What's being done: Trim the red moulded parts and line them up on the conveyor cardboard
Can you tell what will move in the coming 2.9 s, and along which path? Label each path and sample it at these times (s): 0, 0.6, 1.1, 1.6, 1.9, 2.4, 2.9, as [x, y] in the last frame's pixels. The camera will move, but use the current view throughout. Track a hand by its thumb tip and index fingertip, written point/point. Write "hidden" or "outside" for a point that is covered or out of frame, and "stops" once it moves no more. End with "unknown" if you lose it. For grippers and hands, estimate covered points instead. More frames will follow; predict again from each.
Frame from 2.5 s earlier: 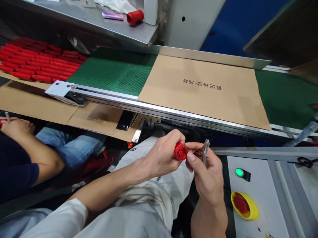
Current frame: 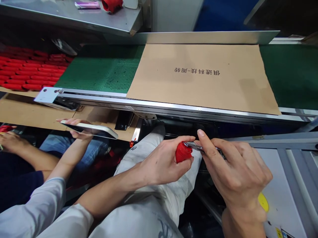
red moulded plastic part: [183, 153] [185, 152] [186, 153] [194, 136] [231, 110] [241, 123] [247, 123]
small metal cutting nippers: [199, 148] [202, 149] [209, 145] [207, 149] [184, 157] [180, 150] [174, 150]
left hand: [190, 160]/[196, 141] [192, 160]/[197, 139] [190, 161]/[200, 140] [208, 142]/[201, 130] [240, 92]/[246, 99] [241, 104]/[260, 112] [248, 102]/[272, 112]
right hand: [207, 145]/[201, 131] [202, 147]/[203, 133] [205, 144]/[209, 131] [200, 149]/[201, 141] [179, 156]/[178, 150] [177, 147]/[177, 145] [174, 148]/[173, 145]

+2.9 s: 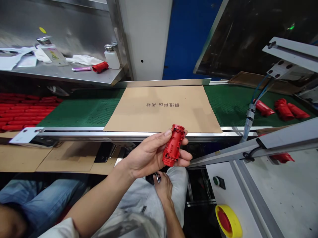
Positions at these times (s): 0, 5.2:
right hand: [157, 176]/[157, 172] outside

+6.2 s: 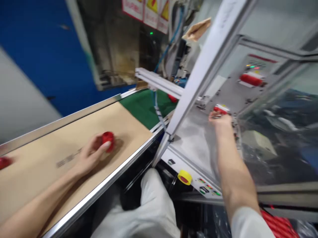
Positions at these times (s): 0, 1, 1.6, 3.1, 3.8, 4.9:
red moulded plastic part: [105, 142] [151, 214] [149, 208] [134, 210] [153, 212] [158, 207]
small metal cutting nippers: hidden [173, 200] [173, 212] [159, 185] [164, 194] [166, 192]
left hand: [108, 144]/[110, 138] [153, 228]/[159, 185] [152, 211]/[148, 184] [138, 206]/[138, 198] [165, 206]/[157, 195] [167, 202]/[163, 193]
right hand: [210, 106]/[209, 116] [154, 207]/[149, 211] [158, 207]/[155, 211] [155, 188]/[151, 177] [164, 189]/[156, 186] [165, 186]/[160, 184]

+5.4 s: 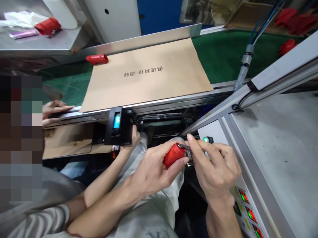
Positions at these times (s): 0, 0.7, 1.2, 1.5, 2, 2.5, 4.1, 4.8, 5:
red moulded plastic part: [174, 155] [175, 153] [175, 154] [177, 157] [177, 159] [178, 160] [190, 189] [208, 207] [213, 213]
small metal cutting nippers: [189, 149] [191, 147] [206, 146] [198, 155] [197, 157] [198, 157] [217, 166] [235, 173] [240, 175]
left hand: [187, 161]/[187, 149] [189, 160]/[191, 148] [188, 164]/[189, 152] [190, 169]/[192, 151] [190, 172]/[192, 149] [191, 173]/[194, 151] [211, 201]/[198, 183] [223, 223]/[208, 220] [225, 228]/[231, 214]
right hand: [194, 147]/[190, 135] [196, 146]/[191, 135] [193, 149]/[193, 136] [194, 153]/[188, 139] [191, 153]/[186, 139] [192, 155]/[186, 141] [212, 166]/[205, 163] [224, 179]/[214, 166] [229, 187]/[217, 172]

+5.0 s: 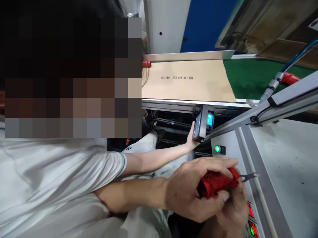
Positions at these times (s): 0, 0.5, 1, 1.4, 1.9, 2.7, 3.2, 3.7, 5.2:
red moulded plastic part: [219, 182] [225, 186] [224, 185] [224, 188] [223, 190] [200, 165] [194, 141] [173, 119] [157, 116]
small metal cutting nippers: [248, 177] [263, 192] [264, 194] [266, 199] [260, 199] [231, 177] [221, 163] [204, 150] [174, 119]
left hand: [226, 201]/[235, 176] [235, 210]/[238, 176] [231, 203]/[235, 178] [229, 208]/[230, 176] [225, 208]/[230, 179] [202, 171]/[210, 162] [195, 154]/[198, 134] [177, 123]/[175, 116] [158, 111]/[169, 103]
right hand: [236, 182]/[225, 172] [243, 192]/[235, 175] [241, 192]/[239, 176] [240, 197]/[240, 178] [239, 197]/[239, 179] [215, 173]/[214, 165] [209, 161]/[208, 156] [192, 151]/[195, 143] [178, 123]/[173, 106]

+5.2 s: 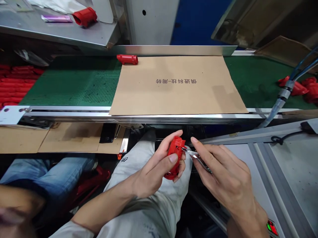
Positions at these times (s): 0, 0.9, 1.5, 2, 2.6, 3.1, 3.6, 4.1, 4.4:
red moulded plastic part: [174, 157] [179, 162] [179, 162] [182, 162] [185, 163] [186, 162] [188, 162] stops
small metal cutting nippers: [196, 156] [198, 158] [202, 159] [201, 158] [205, 159] [204, 158] [210, 156] [207, 159] [206, 158]
left hand: [176, 154]/[183, 132] [180, 155]/[189, 136] [181, 156]/[187, 135] [187, 157]/[188, 136] [190, 158]/[191, 137] [191, 157]/[192, 137] [190, 156]/[194, 139] [192, 157]/[195, 139] [193, 157]/[195, 140]
right hand: [198, 157]/[193, 140] [199, 156]/[197, 145] [200, 157]/[200, 142] [200, 158]/[199, 143] [205, 159]/[202, 145] [204, 158]/[203, 146] [203, 158]/[206, 145] [207, 159]/[205, 145] [208, 159]/[205, 145]

